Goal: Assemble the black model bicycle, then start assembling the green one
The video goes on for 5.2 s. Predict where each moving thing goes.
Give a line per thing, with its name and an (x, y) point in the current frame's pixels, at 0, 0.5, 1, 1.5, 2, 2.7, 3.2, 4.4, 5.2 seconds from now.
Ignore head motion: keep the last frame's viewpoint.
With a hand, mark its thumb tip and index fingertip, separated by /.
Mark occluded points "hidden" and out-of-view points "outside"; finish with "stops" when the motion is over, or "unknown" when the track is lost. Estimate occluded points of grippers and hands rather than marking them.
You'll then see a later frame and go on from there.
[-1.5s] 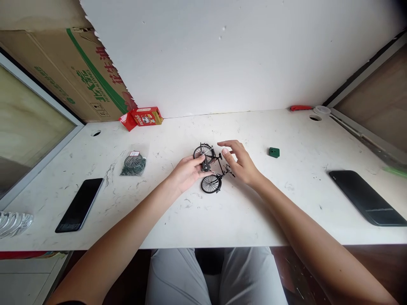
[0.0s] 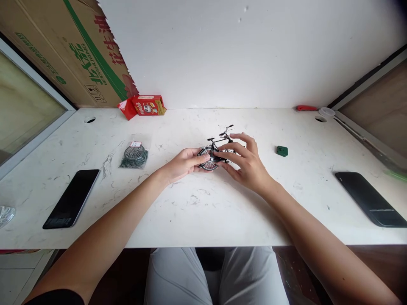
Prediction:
left hand: (210, 155)/(216, 156) (212, 160)/(213, 156) (212, 159)/(205, 144) (212, 160)/(210, 161) (212, 163)/(208, 162) (203, 154)/(199, 153) (203, 155)/(199, 154) (200, 152)/(196, 151) (202, 154)/(198, 154)
right hand: (220, 163)/(212, 156) (220, 165)/(212, 160) (224, 163)/(215, 158) (224, 163)/(217, 159) (222, 166)/(217, 162) (210, 172)/(208, 174) (209, 173)/(204, 171) (214, 168)/(210, 168) (211, 169)/(208, 170)

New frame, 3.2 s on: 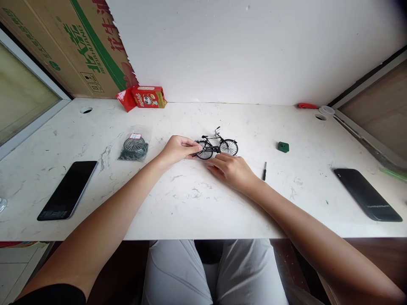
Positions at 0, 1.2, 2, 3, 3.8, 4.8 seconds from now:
black model bicycle: (216, 147) (213, 145) (215, 147) (221, 157) stops
left hand: (206, 147)/(201, 147) (202, 145)/(198, 145) (205, 147)/(201, 147) (217, 157)/(214, 158) stops
right hand: (211, 166)/(206, 164) (216, 162)/(212, 162) (214, 163)/(211, 163) (220, 157)/(216, 157) (219, 158)/(217, 159) (221, 162)/(214, 159)

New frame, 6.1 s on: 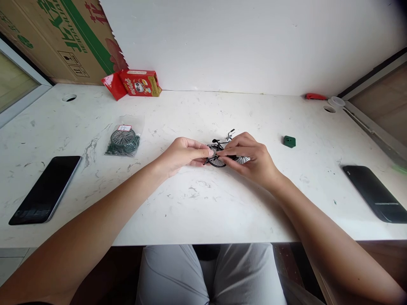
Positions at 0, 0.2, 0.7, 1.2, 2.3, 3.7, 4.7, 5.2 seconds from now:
small black-handled screwdriver: (270, 166) (270, 166) (270, 166) (272, 168) (259, 134) (239, 147) (237, 148) (235, 148)
right hand: (222, 158)/(216, 155) (223, 158)/(217, 156) (260, 148)/(280, 160) (276, 173)/(282, 178) (248, 130)/(240, 127) (235, 135)/(233, 139) (233, 137)/(232, 140) (233, 138)/(231, 141)

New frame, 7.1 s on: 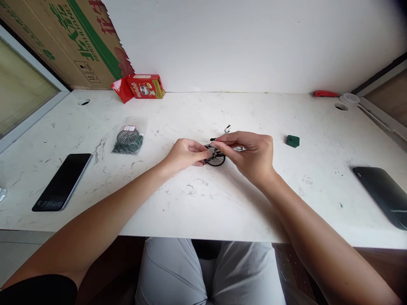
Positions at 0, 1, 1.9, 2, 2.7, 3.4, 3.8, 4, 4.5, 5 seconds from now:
small black-handled screwdriver: (214, 146) (214, 144) (213, 146) (215, 143) (215, 146) (217, 146) (230, 134) (230, 136) (235, 152) (234, 154)
left hand: (217, 152)/(209, 153) (217, 151)/(210, 153) (217, 152)/(209, 153) (217, 152)/(209, 153) (216, 152)/(209, 153) (216, 154)/(209, 153) (215, 152)/(208, 151) (214, 150)/(206, 145) (212, 153)/(209, 144) (208, 155)/(209, 146)
right hand: (215, 145)/(216, 143) (215, 144)/(214, 141) (215, 146)/(211, 142) (218, 144)/(212, 140) (213, 145)/(223, 148) (214, 143)/(221, 150) (228, 131)/(228, 136) (227, 135)/(223, 134) (220, 158)/(220, 153) (219, 159)/(217, 154)

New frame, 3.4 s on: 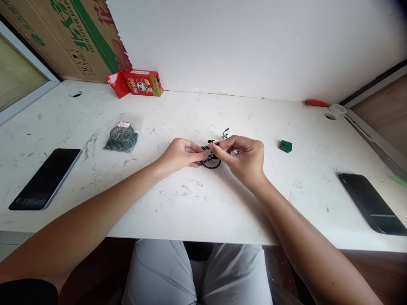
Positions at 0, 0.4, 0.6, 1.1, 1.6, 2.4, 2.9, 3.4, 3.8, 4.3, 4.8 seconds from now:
black model bicycle: (217, 155) (218, 153) (218, 152) (216, 152) (214, 152) (218, 148) (220, 144) (222, 142) (221, 136) (205, 159) (204, 162)
small black-handled screwdriver: (214, 147) (227, 137) (227, 138) (231, 154) (230, 156) (231, 153) hidden hidden hidden hidden hidden
left hand: (213, 155)/(205, 154) (212, 154)/(205, 152) (211, 152)/(203, 146) (208, 154)/(206, 145) (205, 156)/(205, 147) (209, 150)/(207, 145) (211, 154)/(211, 147) (211, 151)/(211, 145) (197, 135)/(185, 113) (212, 145)/(213, 146) (212, 144)/(210, 150)
right hand: (211, 145)/(217, 152) (226, 134)/(225, 138) (224, 137)/(220, 136) (216, 160)/(216, 155) (215, 161)/(213, 155) (214, 157)/(217, 151) (214, 155)/(214, 150) (217, 152)/(216, 146) (232, 136)/(231, 138) (220, 149)/(227, 157) (236, 133)/(225, 141)

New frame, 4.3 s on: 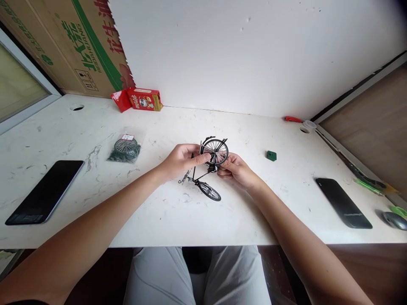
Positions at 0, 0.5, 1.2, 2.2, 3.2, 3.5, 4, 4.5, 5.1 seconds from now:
black model bicycle: (205, 168) (204, 170) (203, 176) (159, 127) (171, 153) (181, 172) (184, 177) (185, 179) (194, 169)
small black-handled screwdriver: hidden hidden hidden (185, 166) (216, 148) (226, 148) (226, 149) (224, 152) hidden
left hand: (212, 156)/(211, 156) (211, 155)/(209, 160) (212, 159)/(208, 165) (151, 103)/(153, 108) (181, 133)/(173, 142) (199, 154)/(190, 162) (203, 164)/(195, 169) (202, 166)/(195, 170) (201, 147)/(198, 155)
right hand: (218, 159)/(223, 166) (231, 146)/(222, 152) (219, 150)/(217, 151) (178, 166)/(182, 169) (210, 147)/(209, 154) (213, 144)/(212, 147) (213, 144)/(214, 146) (208, 151)/(209, 152) (212, 147)/(213, 149)

